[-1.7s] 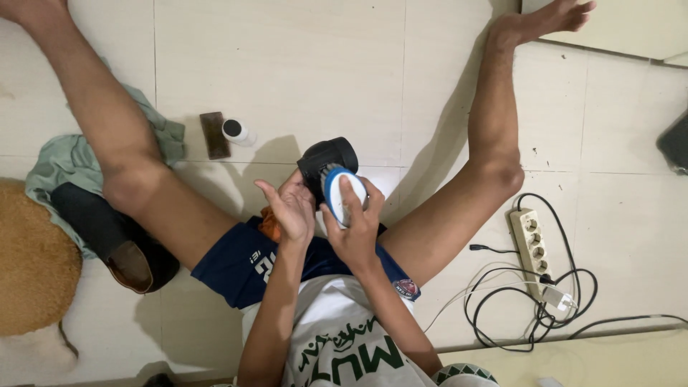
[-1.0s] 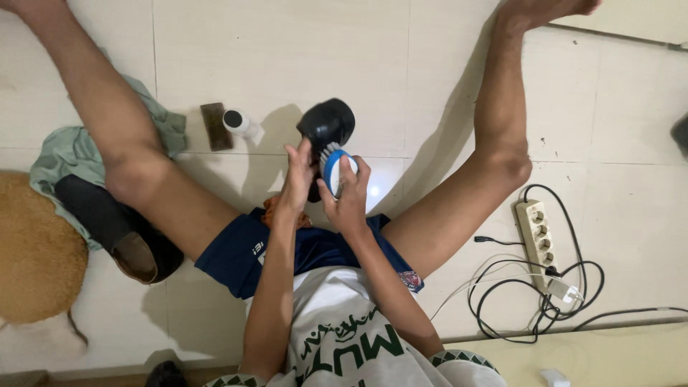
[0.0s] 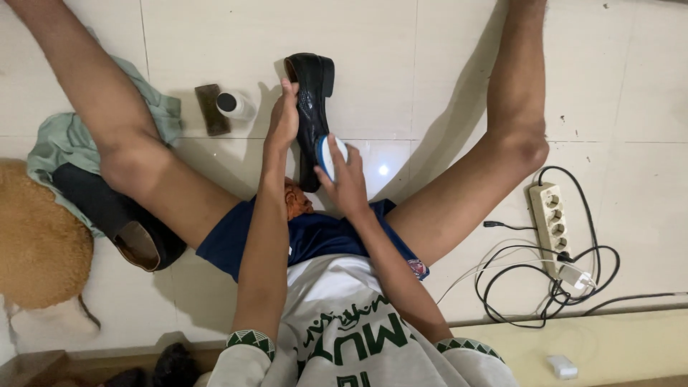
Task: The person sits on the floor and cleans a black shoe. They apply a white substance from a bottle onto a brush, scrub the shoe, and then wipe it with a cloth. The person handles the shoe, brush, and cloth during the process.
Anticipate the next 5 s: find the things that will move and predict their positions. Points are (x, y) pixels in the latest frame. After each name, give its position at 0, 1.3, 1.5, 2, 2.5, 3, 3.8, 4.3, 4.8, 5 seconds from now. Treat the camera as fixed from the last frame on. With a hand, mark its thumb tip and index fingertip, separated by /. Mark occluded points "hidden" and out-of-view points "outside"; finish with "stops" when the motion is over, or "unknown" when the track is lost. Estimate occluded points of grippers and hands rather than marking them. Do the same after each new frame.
black leather shoe: (311, 116) (306, 122) (307, 125) (316, 138) (325, 143) (325, 143) (324, 144) (327, 146) stops
blue and white scrub brush: (331, 158) (324, 132) (333, 148) (327, 134) (344, 152) (341, 152) (339, 149) (348, 143) (354, 168) (353, 157)
left hand: (282, 80)/(301, 86) (310, 143)/(317, 116) (311, 144)/(317, 117) (316, 149)/(325, 130) (320, 149)/(335, 135) (318, 150)/(329, 143) (321, 151)/(330, 143) (331, 156)/(339, 144) stops
right hand: (315, 168)/(331, 135) (317, 149)/(323, 111) (328, 165)/(329, 129) (321, 151)/(321, 115) (339, 167)/(338, 132) (336, 167)/(337, 133) (334, 163)/(335, 132) (340, 158)/(343, 126) (347, 180)/(350, 150) (344, 167)/(349, 138)

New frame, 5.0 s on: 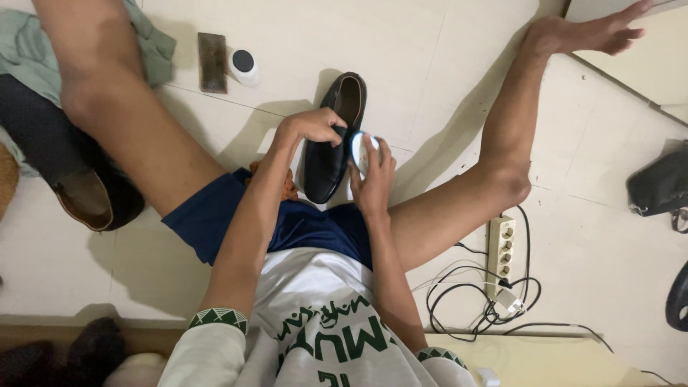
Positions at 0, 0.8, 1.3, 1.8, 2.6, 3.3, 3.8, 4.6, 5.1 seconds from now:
black leather shoe: (334, 139) (332, 138) (332, 139) (330, 140) (330, 136) (330, 132) (323, 129) (319, 126) (324, 130)
blue and white scrub brush: (363, 155) (359, 141) (359, 160) (356, 134) (352, 146) (349, 156) (340, 153) (335, 132) (347, 96)
left hand: (336, 148)/(346, 141) (337, 145)/(339, 139) (334, 146)/(342, 138) (335, 146)/(338, 138) (332, 142)/(339, 132) (331, 141)/(339, 123) (322, 136)/(319, 117) (310, 123)/(321, 92) (317, 126)/(330, 99)
right hand: (350, 163)/(366, 136) (350, 153)/(360, 121) (350, 173)/(360, 141) (343, 145)/(356, 114) (339, 157)/(358, 124) (336, 164)/(357, 131) (329, 160)/(352, 129) (319, 142)/(341, 108) (334, 107)/(354, 73)

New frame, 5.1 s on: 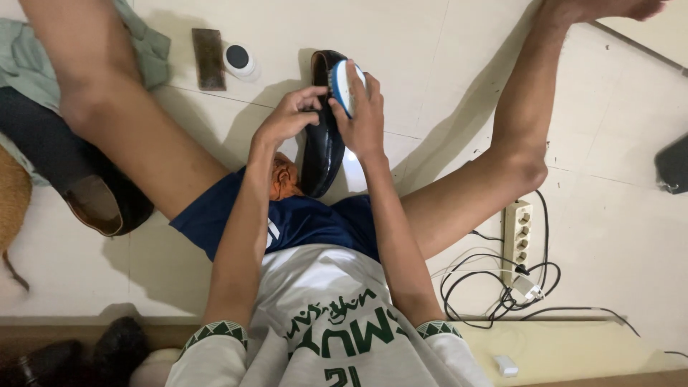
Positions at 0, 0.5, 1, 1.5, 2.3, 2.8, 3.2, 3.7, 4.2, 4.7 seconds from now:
black leather shoe: (325, 124) (321, 123) (320, 123) (319, 118) (328, 111) (329, 107) (326, 105) (328, 107) (326, 99) (327, 97)
blue and white scrub brush: (345, 87) (338, 102) (337, 117) (334, 132) (364, 148) (351, 191) (352, 162) (347, 186) (354, 145) (350, 145)
left hand: (317, 120)/(329, 91) (313, 118)/(328, 87) (310, 122)/(322, 86) (309, 119)/(318, 88) (314, 111)/(316, 101) (320, 113)/(317, 102) (316, 116)/(320, 104) (317, 115)/(318, 114) (317, 112)/(313, 103) (319, 112)/(314, 98)
right hand: (333, 99)/(352, 63) (326, 116)/(342, 78) (323, 129)/(347, 94) (316, 141)/(344, 109) (350, 151)/(380, 127) (332, 196)/(365, 171) (337, 167)/(369, 144) (333, 194)/(360, 167) (333, 152)/(369, 122) (329, 154)/(360, 121)

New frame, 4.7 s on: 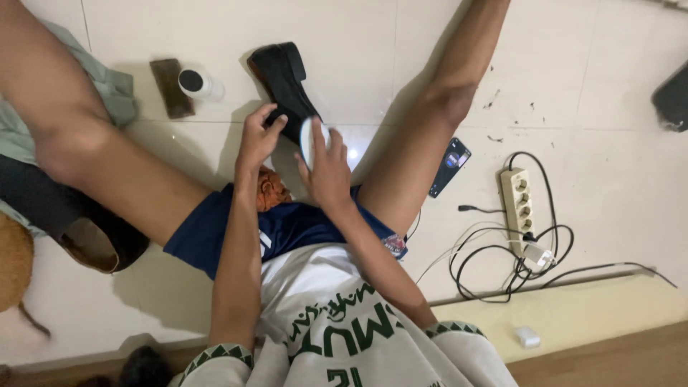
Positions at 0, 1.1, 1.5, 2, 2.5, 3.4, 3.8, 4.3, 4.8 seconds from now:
black leather shoe: (290, 100) (293, 112) (292, 113) stops
blue and white scrub brush: (313, 143) (286, 113) (279, 128) (256, 80) (250, 105) (340, 119) (333, 116) stops
left hand: (285, 116)/(278, 104) (281, 119)/(278, 105) (282, 120)/(277, 106) (280, 119)/(277, 105) (279, 119)/(277, 107) (279, 123)/(273, 107) (280, 127)/(272, 108) (273, 131)/(273, 115) (271, 132)/(274, 117)
right hand: (297, 156)/(318, 118) (292, 128)/(297, 84) (294, 140)/(301, 94) (273, 88)/(280, 44) (274, 112)/(277, 69) (372, 101)/(360, 111) (376, 116)/(396, 115) (266, 188)/(246, 174) (284, 213)/(270, 195)

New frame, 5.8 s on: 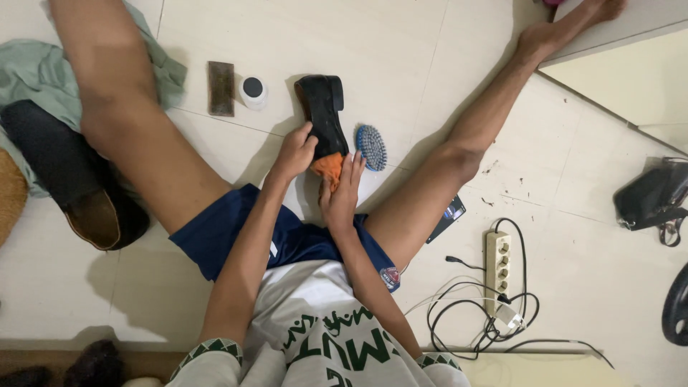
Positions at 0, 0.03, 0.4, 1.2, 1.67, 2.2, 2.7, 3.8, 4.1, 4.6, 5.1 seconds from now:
black leather shoe: (325, 129) (324, 128) (317, 122) (323, 128) (325, 137) (319, 126) (335, 120) (326, 133) (300, 150) (304, 138) (303, 159)
orange cloth: (328, 169) (328, 167) (319, 154) (343, 138) (353, 195) (350, 176) (388, 165) (359, 185) (345, 197) (319, 154) (309, 114)
left hand: (317, 137)/(314, 124) (317, 136)/(314, 124) (310, 136)/(307, 126) (309, 137)/(309, 127) (310, 139)/(309, 129) (311, 136)/(309, 127) (329, 118)/(323, 124) (324, 120)/(323, 121) (277, 137)/(278, 136) (287, 130)/(297, 137) (287, 126)/(297, 124)
right hand: (326, 176)/(349, 154) (326, 175)/(350, 153) (313, 162)/(338, 136) (357, 128)/(368, 116) (350, 209)/(371, 184) (340, 187)/(354, 167) (407, 162)/(413, 154) (359, 192)/(378, 179) (352, 200)/(362, 183) (313, 183)/(323, 155) (308, 134)/(315, 106)

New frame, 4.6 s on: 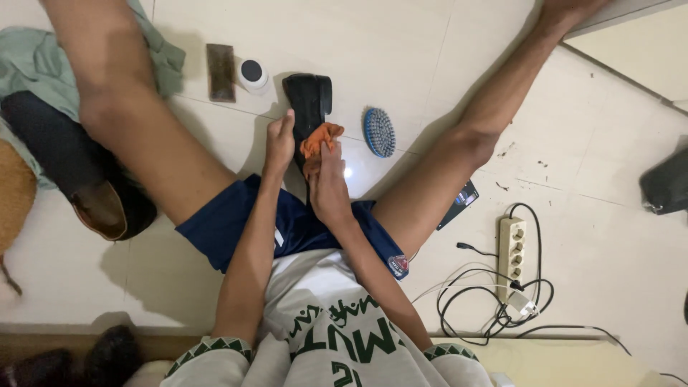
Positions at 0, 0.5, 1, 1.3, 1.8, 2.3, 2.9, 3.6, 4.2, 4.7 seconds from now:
black leather shoe: (306, 124) (305, 145) (313, 146) (314, 141) (309, 130) (303, 146) (300, 147) (305, 149) (316, 146) (350, 146)
orange cloth: (320, 141) (308, 99) (311, 81) (345, 117) (315, 140) (321, 115) (310, 100) (309, 74) (346, 145) (348, 167)
left hand: (288, 116)/(299, 122) (288, 112)/(299, 109) (290, 114)/(303, 126) (292, 117)/(304, 130) (295, 118)/(305, 109) (283, 115)/(301, 113) (278, 108)/(293, 116) (279, 112)/(298, 111) (292, 81)/(303, 93) (322, 130)/(344, 127)
right hand: (314, 172)/(324, 142) (308, 120)/(315, 91) (309, 95)/(324, 64) (348, 116)/(363, 107) (309, 156)/(312, 128) (297, 125)/(288, 100) (296, 106)/(291, 87) (299, 68)/(308, 60) (358, 127)/(356, 122) (338, 171)/(363, 154)

